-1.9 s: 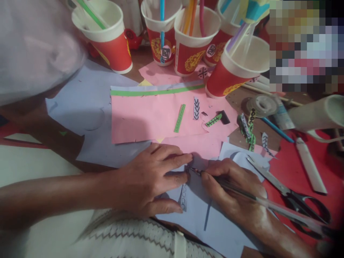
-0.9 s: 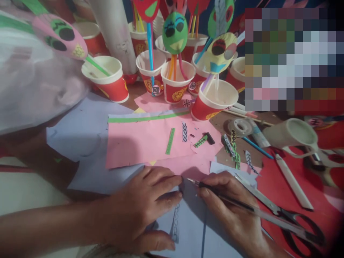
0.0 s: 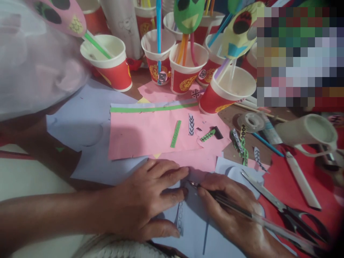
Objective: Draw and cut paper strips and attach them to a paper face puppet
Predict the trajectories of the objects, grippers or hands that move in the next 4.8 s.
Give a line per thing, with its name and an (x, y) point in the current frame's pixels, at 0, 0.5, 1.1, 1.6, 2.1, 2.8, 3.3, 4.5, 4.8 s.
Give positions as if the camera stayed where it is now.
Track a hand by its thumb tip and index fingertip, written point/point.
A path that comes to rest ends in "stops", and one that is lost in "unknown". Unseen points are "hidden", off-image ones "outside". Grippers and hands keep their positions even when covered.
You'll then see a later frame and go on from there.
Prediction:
clear ballpoint pen with black grip: (253, 217) (247, 217) (246, 217) (248, 218) (247, 218) (248, 219) (248, 218) (267, 206) (259, 213)
right hand: (201, 190)/(206, 194) (199, 190)/(203, 195) (199, 190)/(203, 196) (200, 190)/(203, 194) (198, 190)/(203, 195) (198, 190)/(204, 197) (200, 189)/(205, 195) (211, 182)/(213, 182) (206, 185)/(211, 188)

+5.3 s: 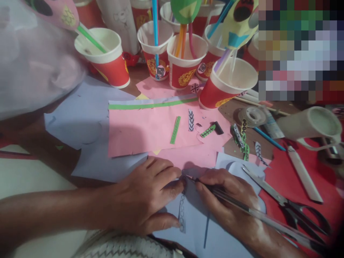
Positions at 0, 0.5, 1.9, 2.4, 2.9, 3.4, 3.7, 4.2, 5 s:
clear ballpoint pen with black grip: (250, 211) (247, 211) (245, 212) (245, 212) (247, 213) (244, 211) (247, 214) (250, 215) (286, 224)
blue paper strip with circle pattern: (182, 206) (183, 205) (183, 205) (183, 205) (183, 204) (183, 204) (182, 204) (181, 204) (175, 202)
left hand: (182, 229)/(185, 187) (182, 222)/(185, 186) (181, 226)/(185, 186) (182, 224)/(186, 186) (182, 224)/(186, 184) (182, 226)/(186, 186) (181, 226)/(185, 186) (183, 225)/(185, 186) (177, 206)/(180, 193)
right hand: (198, 183)/(203, 188) (197, 182)/(202, 186) (199, 184)/(206, 189) (200, 184)/(203, 187) (199, 184)/(202, 186) (197, 183)/(201, 185) (198, 184)/(202, 188) (198, 185)/(202, 189) (218, 172)/(217, 164)

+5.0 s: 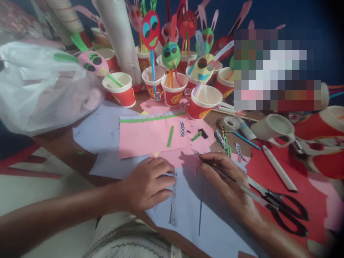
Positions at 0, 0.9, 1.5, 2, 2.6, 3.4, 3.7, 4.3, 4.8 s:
clear ballpoint pen with black grip: (234, 181) hidden hidden hidden hidden (258, 155) stops
blue paper strip with circle pattern: (174, 199) (171, 191) (171, 191) (172, 192) (170, 199) (191, 163) (191, 163) (192, 163) (193, 157)
left hand: (173, 193)/(176, 185) (169, 166)/(167, 173) (169, 171)/(166, 178) (176, 176)/(179, 177) (172, 170)/(174, 176) (196, 137)/(191, 143) (195, 137)/(192, 141) (195, 136)/(192, 141) (199, 130)/(202, 134)
right hand: (203, 164)/(202, 158) (271, 155)/(251, 146) (248, 178)/(246, 174) (244, 171)/(244, 170) (243, 167)/(241, 161) (234, 167)/(228, 162) (204, 183)/(196, 175) (202, 179)/(198, 175) (199, 176)/(197, 168)

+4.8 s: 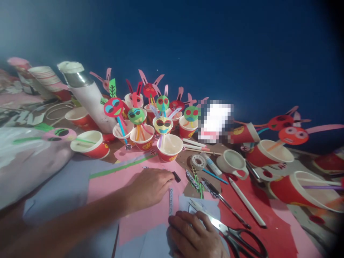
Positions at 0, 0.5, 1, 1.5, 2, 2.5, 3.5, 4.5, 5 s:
blue paper strip with circle pattern: (171, 206) (172, 203) (172, 209) (172, 209) (170, 205) (172, 207) (171, 207) (170, 216) (170, 216)
white marker: (247, 201) (247, 201) (247, 201) (247, 201) (247, 201) (247, 201) (243, 187) (217, 211) (152, 226)
left hand: (169, 179)/(174, 181) (165, 250)/(172, 223) (166, 250)/(175, 230) (168, 251)/(173, 231) (167, 256)/(176, 236) (165, 252)/(176, 235) (159, 247)/(173, 234) (155, 234)/(164, 236) (151, 215)/(163, 216)
right hand: (171, 242)/(170, 228) (178, 232)/(173, 227) (219, 193)/(210, 188) (221, 178)/(221, 179) (235, 189)/(235, 190) (254, 204)/(255, 205) (249, 202)/(249, 193) (226, 221)/(216, 211) (176, 217)/(172, 217)

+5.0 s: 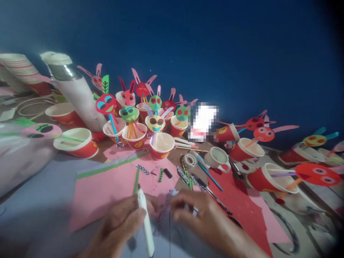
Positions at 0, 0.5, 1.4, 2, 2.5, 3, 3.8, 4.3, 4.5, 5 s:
clear ballpoint pen with black grip: (214, 196) (214, 196) (214, 196) (214, 196) (214, 196) (214, 196) (221, 198) (225, 199) (225, 213) (218, 220)
blue paper strip with circle pattern: (164, 211) (164, 211) (164, 211) (164, 211) (164, 211) (164, 211) (168, 204) (164, 207) (164, 207) (162, 209)
white marker: (146, 222) (149, 206) (150, 213) (151, 216) (152, 218) (158, 223) (208, 179) (205, 182) stops
black marker cap: (168, 173) (172, 177) (172, 202) (170, 208) (167, 213) (168, 221) hidden hidden hidden hidden
left hand: (145, 212)/(156, 212) (154, 206)/(150, 225) (156, 215)/(162, 222) (154, 221)/(155, 237) (153, 222)/(162, 221) (159, 228)/(164, 229) (162, 224)/(170, 218) (163, 229)/(165, 213) (166, 232)/(167, 211) (163, 233)/(165, 213)
right hand: (169, 211)/(165, 212) (175, 180)/(173, 180) (178, 203)/(172, 202) (175, 209)/(168, 207) (170, 213)/(164, 218) (168, 222)/(163, 226) (218, 194)/(216, 189) (220, 194)/(218, 182) (227, 202)/(214, 195) (215, 208)/(205, 202)

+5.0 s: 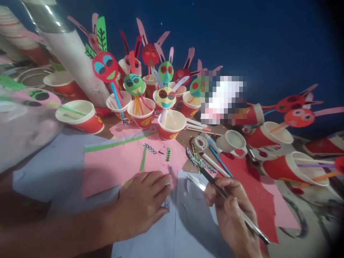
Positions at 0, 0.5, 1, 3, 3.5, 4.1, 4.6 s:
clear ballpoint pen with black grip: (234, 205) (240, 216) (294, 246) hidden hidden (235, 222) (209, 192)
left hand: (169, 207)/(172, 189) (165, 198)/(169, 203) (177, 206)/(181, 212) (31, 189)/(33, 189) unknown
right hand: (231, 193)/(218, 185) (225, 210)/(218, 199) (267, 224)/(259, 216) unknown

